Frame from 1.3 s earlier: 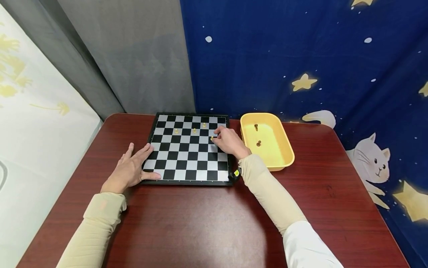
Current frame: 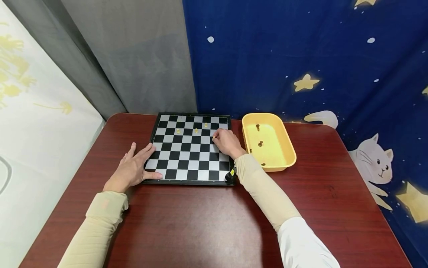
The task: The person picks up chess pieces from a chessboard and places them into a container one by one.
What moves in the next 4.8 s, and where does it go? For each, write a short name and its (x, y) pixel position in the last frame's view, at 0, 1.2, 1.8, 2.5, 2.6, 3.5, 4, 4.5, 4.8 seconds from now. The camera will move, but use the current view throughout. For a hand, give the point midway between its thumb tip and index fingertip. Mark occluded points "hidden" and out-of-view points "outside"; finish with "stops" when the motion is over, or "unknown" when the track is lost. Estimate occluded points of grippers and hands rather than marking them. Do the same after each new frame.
small cream chess piece: (214, 138) (225, 133) (249, 132) hidden hidden hidden hidden hidden hidden
right hand: (210, 138) (222, 133) (245, 132) (252, 133) (252, 133) (224, 129) (211, 129) (206, 127) (206, 124)

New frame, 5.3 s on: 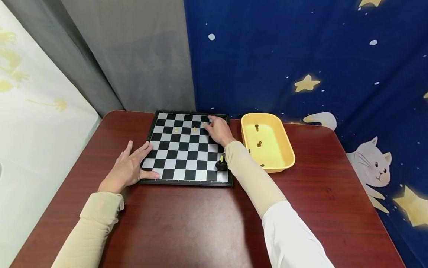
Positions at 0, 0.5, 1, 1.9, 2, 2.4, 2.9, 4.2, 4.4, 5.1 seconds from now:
small cream chess piece: (205, 124) (205, 124) (205, 124) (207, 122) (208, 122) (210, 121) (217, 119) (253, 130) (255, 130) (251, 142)
right hand: (202, 120) (199, 122) (200, 123) (203, 122) (203, 121) (206, 120) (212, 118) (250, 129) stops

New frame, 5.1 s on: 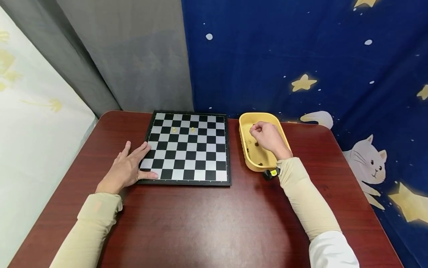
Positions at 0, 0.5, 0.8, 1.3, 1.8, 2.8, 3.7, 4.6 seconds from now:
right hand: (248, 130) (231, 128) (222, 127) (209, 126) (198, 126) (189, 128) (188, 129) (193, 128)

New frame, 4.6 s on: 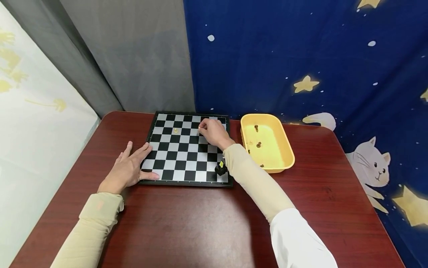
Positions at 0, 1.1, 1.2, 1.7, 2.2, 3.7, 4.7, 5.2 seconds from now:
small cream chess piece: (199, 130) (231, 127) (233, 127) (250, 128) hidden hidden hidden hidden
right hand: (195, 129) (227, 127) (229, 127) (247, 129) (254, 131) (225, 128) (198, 129) (188, 130)

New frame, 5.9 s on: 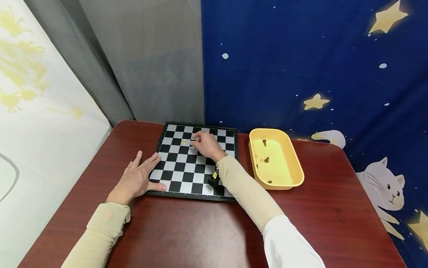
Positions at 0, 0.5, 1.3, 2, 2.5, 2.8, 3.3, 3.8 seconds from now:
small cream chess piece: (185, 141) (185, 141) (184, 141) (190, 142) (209, 143) (226, 145) (259, 150) hidden
right hand: (187, 140) (181, 141) (179, 142) (186, 143) (204, 144) (221, 146) (254, 150) (271, 154)

